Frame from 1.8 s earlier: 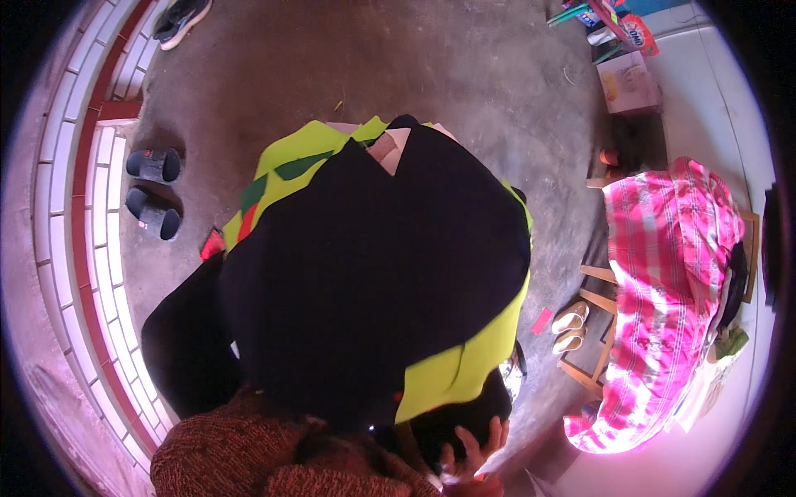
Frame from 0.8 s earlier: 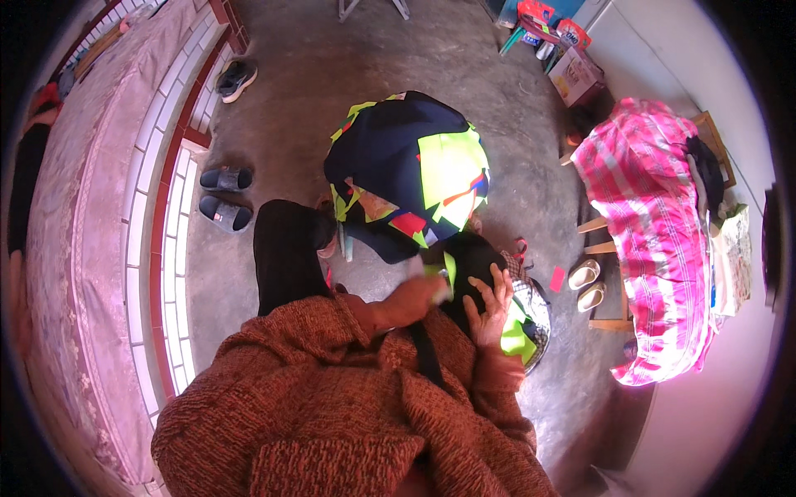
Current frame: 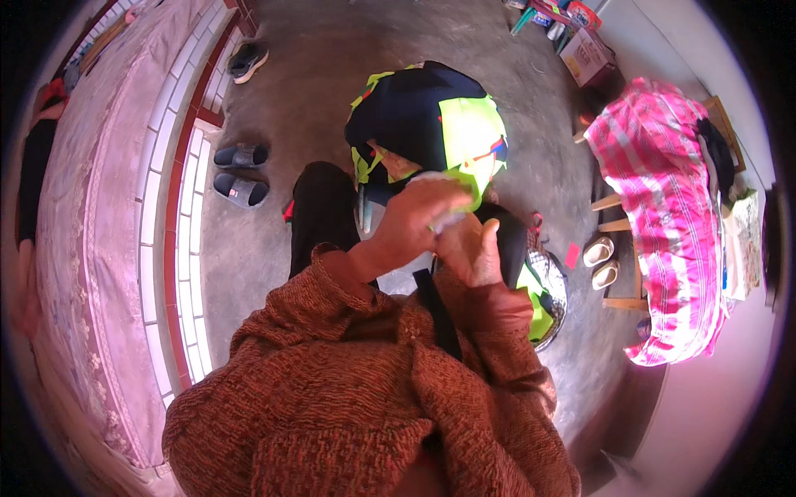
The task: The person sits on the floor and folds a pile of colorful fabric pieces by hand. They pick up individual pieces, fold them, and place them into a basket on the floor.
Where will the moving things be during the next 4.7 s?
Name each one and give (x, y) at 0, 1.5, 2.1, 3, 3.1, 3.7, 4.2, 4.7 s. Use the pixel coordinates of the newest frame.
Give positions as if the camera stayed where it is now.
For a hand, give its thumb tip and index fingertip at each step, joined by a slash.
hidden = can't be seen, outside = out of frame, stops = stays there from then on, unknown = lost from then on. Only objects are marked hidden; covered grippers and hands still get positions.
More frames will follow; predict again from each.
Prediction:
small white and neon green fabric scraps: (450, 199) (471, 230) (470, 229) (484, 220) (483, 223) (507, 220) (506, 222) (501, 225)
notched navy fabric piece: (420, 99) (420, 99) (428, 97) (448, 182) (449, 185) (471, 206) (467, 225) (461, 232)
left hand: (450, 211)/(462, 194) (410, 122)/(402, 101) (396, 114)/(399, 101) (459, 262)/(468, 251) (460, 265)/(468, 254) (467, 271)/(464, 261) (461, 231)/(465, 209) (459, 234)/(459, 207)
right hand: (499, 215)/(450, 190) (478, 220)/(479, 207) (477, 218)/(475, 208) (487, 210)/(473, 202) (491, 211)/(471, 201) (482, 222)/(480, 203) (479, 228)/(473, 210) (471, 230)/(471, 207)

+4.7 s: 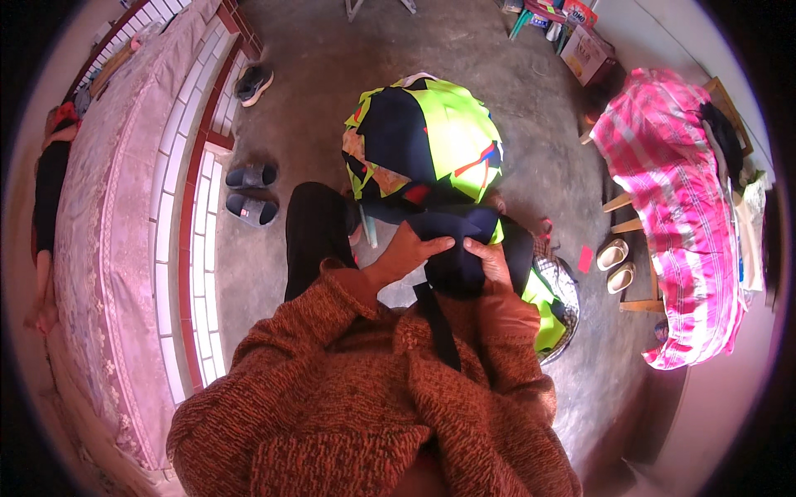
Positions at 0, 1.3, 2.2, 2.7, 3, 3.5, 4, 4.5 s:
notched navy fabric piece: (456, 242) (465, 241) (455, 275) stops
neon green fabric piece: (456, 128) (476, 152) (483, 240) (475, 236) (472, 237) (472, 236) (471, 235) (484, 277)
neon green fabric piece: hidden hidden (457, 131) (457, 131) (457, 131) (456, 129) (446, 161) (468, 230)
left hand: (452, 244)/(452, 217) (435, 143)/(439, 133) (446, 217)/(466, 217) (448, 222)/(453, 215) (418, 167)/(413, 150) (449, 147)/(441, 143) (441, 171)/(453, 156) (444, 229)/(471, 209)
right hand: (466, 239)/(468, 217) (473, 235)/(477, 219) (501, 224)/(471, 215) (478, 237)/(473, 215) (479, 235)/(475, 218) (479, 235)/(479, 217) (478, 233)/(477, 217) (516, 224)/(479, 210)

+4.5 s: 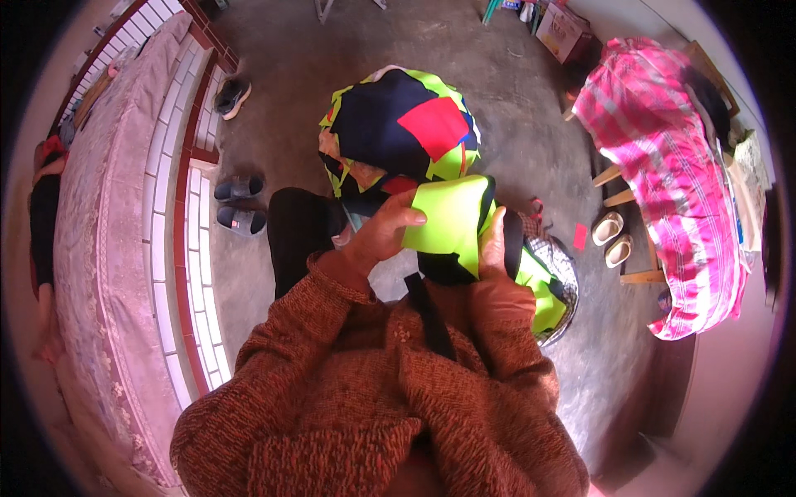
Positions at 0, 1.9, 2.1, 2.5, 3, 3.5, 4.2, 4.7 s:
red fabric piece: (434, 127) (434, 127) (434, 127) (434, 127) (439, 127) (446, 174) (462, 206) (463, 220)
left hand: (421, 216)/(448, 194) (420, 242)/(421, 239) (421, 228)/(423, 223) (413, 138)/(407, 125) (418, 124)/(404, 118) (452, 208)/(439, 201) (460, 257)/(457, 248) (401, 177)/(397, 165)
right hand: (499, 206)/(461, 195) (525, 318)/(531, 313) (546, 255)/(549, 249) (458, 209)/(455, 205) (459, 212)/(454, 207) (479, 202)/(446, 194) (465, 213)/(462, 198) (476, 206)/(470, 198)

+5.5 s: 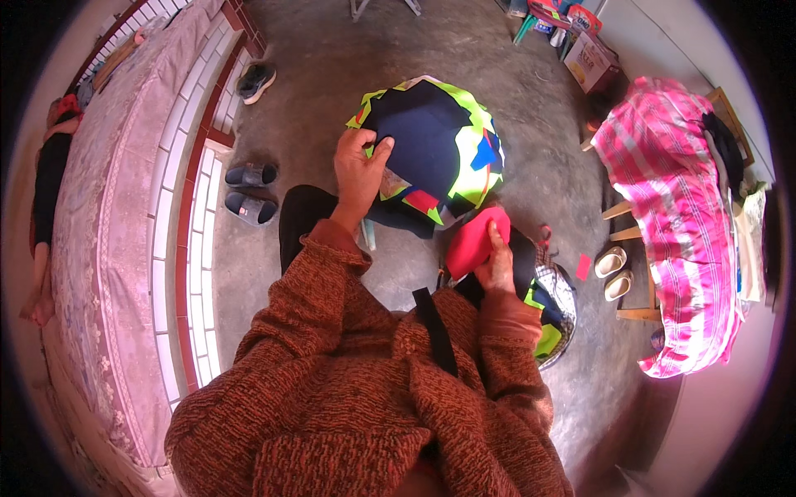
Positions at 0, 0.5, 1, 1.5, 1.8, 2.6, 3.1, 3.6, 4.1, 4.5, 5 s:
red fabric piece: (476, 242) (474, 240) (487, 239) (500, 238) (508, 238) stops
large navy fabric piece: (418, 134) (440, 159) (494, 228) (495, 231) (485, 224) (475, 233) (477, 232) (476, 231) (466, 278) (468, 270) hidden
rectangular navy fabric piece: hidden (412, 125) (412, 125) (412, 125) (412, 125) (412, 125) (411, 119) (428, 93) (485, 216) (486, 223) (475, 228)
left hand: (388, 143)/(375, 141) (440, 196)/(425, 191) (480, 281)/(474, 272) (478, 274)/(493, 246) (471, 274)/(483, 252) (384, 134)/(373, 127) (375, 119)/(369, 120) (427, 124)/(429, 116) (477, 260)/(484, 254) (475, 238)/(473, 229) (418, 141)/(409, 125)
right hand: (496, 224)/(484, 217) (493, 224)/(482, 215) (520, 231)/(497, 211) (535, 235)/(500, 213) (502, 234)/(481, 222) (487, 235)/(480, 221) (490, 232)/(482, 220) (494, 229)/(483, 217) (519, 229)/(494, 212) (491, 229)/(482, 223) (490, 230)/(479, 222)

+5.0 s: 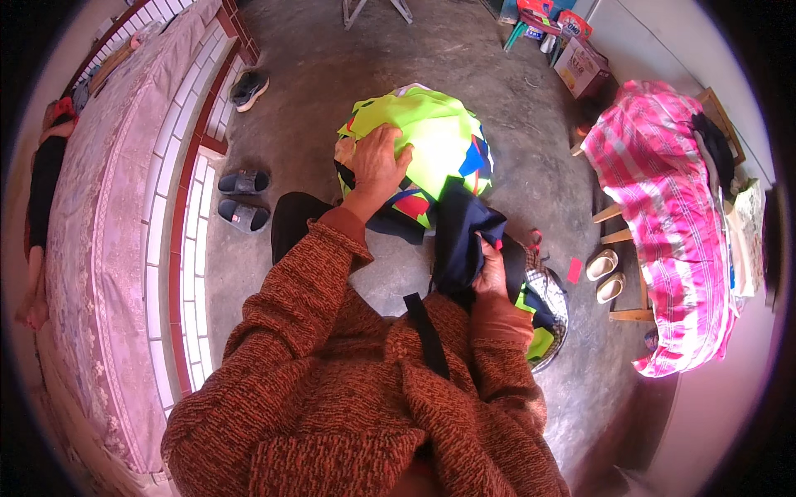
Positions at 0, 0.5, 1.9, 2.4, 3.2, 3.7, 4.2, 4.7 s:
red fabric piece: (499, 245) (498, 243) (580, 278) hidden hidden hidden hidden hidden
rectangular navy fabric piece: (464, 232) (464, 233) (560, 277) (547, 334) hidden hidden hidden hidden
neon green fabric piece: (425, 134) (414, 136) (532, 263) (537, 305) hidden hidden hidden hidden
left hand: (408, 148)/(399, 132) (426, 180)/(420, 171) (433, 265)/(434, 259) (430, 267)/(431, 262) (425, 271)/(428, 266) (415, 220)/(418, 210) (394, 175)/(396, 161) (395, 171)/(398, 162)
right hand: (479, 235)/(468, 227) (482, 233)/(468, 226) (548, 284)/(543, 269) (547, 334)/(548, 328) (486, 334)/(500, 317) (542, 274)/(549, 263) (448, 219)/(433, 213) (457, 217)/(428, 212)

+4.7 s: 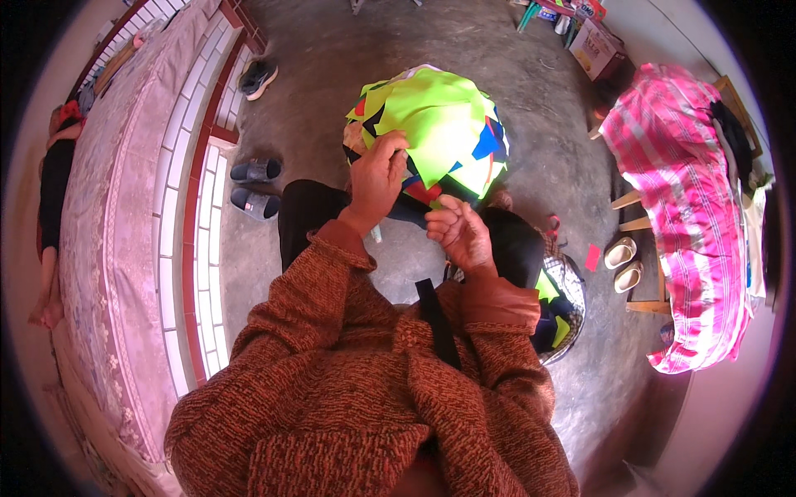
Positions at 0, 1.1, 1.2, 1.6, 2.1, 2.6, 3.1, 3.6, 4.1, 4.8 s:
angular neon green fabric piece: (435, 139) (436, 225) (435, 225) (431, 223) (432, 221) (434, 219) (445, 249) hidden hidden hidden
large neon green fabric piece: hidden (436, 106) (436, 106) (436, 106) (436, 106) (437, 106) (440, 175) (440, 191) (462, 197) (462, 195)
left hand: (405, 155)/(408, 146) (417, 185)/(419, 173) (426, 173)/(429, 159) (443, 151)/(443, 141) (446, 155)/(447, 143) (448, 145)/(445, 137) (448, 228)/(447, 221) (455, 258)/(456, 249) (393, 161)/(385, 151) (382, 132)/(375, 142)
right hand: (471, 203)/(441, 198) (434, 218)/(426, 206) (435, 218)/(427, 207) (438, 216)/(429, 206) (443, 211)/(432, 204) (448, 207)/(433, 200) (468, 205)/(447, 197) (472, 205)/(451, 197) (476, 214)/(461, 195) (480, 211)/(465, 191)

